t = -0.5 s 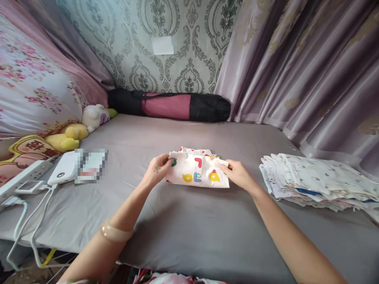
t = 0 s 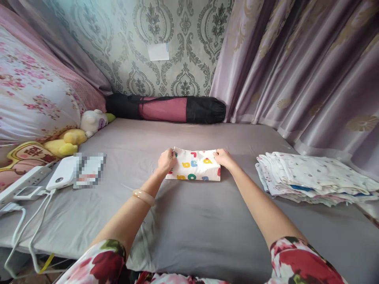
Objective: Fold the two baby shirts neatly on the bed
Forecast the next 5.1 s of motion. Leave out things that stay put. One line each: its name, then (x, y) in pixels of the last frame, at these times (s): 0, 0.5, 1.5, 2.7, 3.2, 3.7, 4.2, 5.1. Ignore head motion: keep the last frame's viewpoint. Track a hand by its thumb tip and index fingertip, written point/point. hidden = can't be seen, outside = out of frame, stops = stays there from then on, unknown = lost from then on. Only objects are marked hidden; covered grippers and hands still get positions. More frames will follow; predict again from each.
left hand: (173, 153)/(174, 156) (175, 154)/(174, 155) (186, 154)/(186, 149) (187, 159)/(181, 151) (186, 161)/(181, 154) (191, 167)/(187, 158) (190, 163)/(189, 157) (191, 159)/(192, 153)
right hand: (214, 154)/(213, 158) (215, 156)/(215, 156) (202, 155)/(201, 150) (203, 161)/(208, 153) (205, 162)/(207, 153) (198, 166)/(202, 156) (199, 162)/(200, 153) (195, 160)/(194, 152)

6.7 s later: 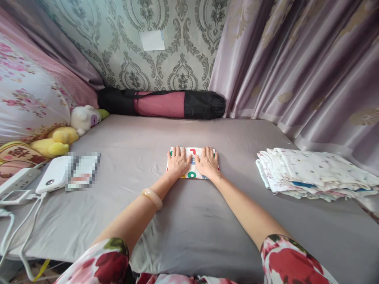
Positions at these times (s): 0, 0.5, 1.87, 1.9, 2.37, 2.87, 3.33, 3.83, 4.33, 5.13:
white baby shirt with colorful letters: (193, 163) (193, 163) (193, 163) (193, 163) (193, 163) (193, 164) (193, 164) (193, 163) (193, 132) (192, 158)
left hand: (190, 156)/(184, 148) (183, 158)/(181, 149) (190, 169)/(188, 160) (190, 168)/(189, 160) (192, 159)/(190, 151) (182, 152)/(184, 147) (182, 155)/(181, 150) (183, 153)/(181, 150) unknown
right hand: (197, 155)/(205, 148) (203, 158)/(203, 150) (194, 167)/(192, 156) (194, 167)/(192, 156) (195, 159)/(196, 150) (203, 152)/(200, 149) (204, 155)/(203, 150) (204, 153)/(204, 150) (212, 128)/(208, 126) (213, 168)/(204, 168)

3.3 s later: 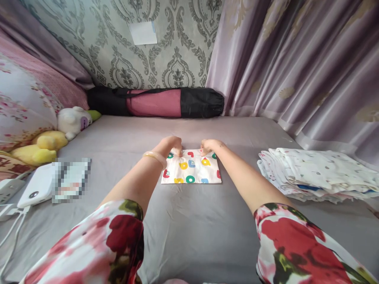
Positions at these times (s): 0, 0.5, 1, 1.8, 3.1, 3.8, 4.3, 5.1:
white baby shirt with colorful letters: (191, 166) (191, 166) (190, 133) (190, 161) stops
right hand: (203, 156)/(201, 151) (202, 155)/(202, 152) (211, 129)/(206, 127) (212, 171)/(203, 171) (192, 162)/(190, 152) (190, 158)/(188, 149) (192, 157)/(192, 146) (191, 158)/(191, 149)

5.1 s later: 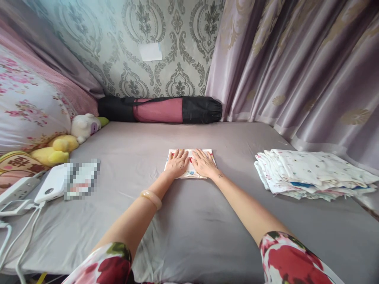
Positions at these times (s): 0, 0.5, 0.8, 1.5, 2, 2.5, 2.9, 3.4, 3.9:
left hand: (189, 159)/(188, 153) (187, 158)/(181, 151) (185, 156)/(181, 151) (184, 157)/(180, 153) (191, 160)/(187, 154) (186, 162)/(182, 155) (180, 161)/(179, 156) (169, 162)/(173, 155) (162, 163)/(162, 155)
right hand: (192, 160)/(192, 152) (195, 158)/(202, 150) (198, 155)/(202, 149) (200, 156)/(203, 149) (195, 158)/(200, 151) (190, 161)/(190, 153) (187, 160)/(188, 151) (183, 160)/(185, 151) (174, 159)/(178, 151)

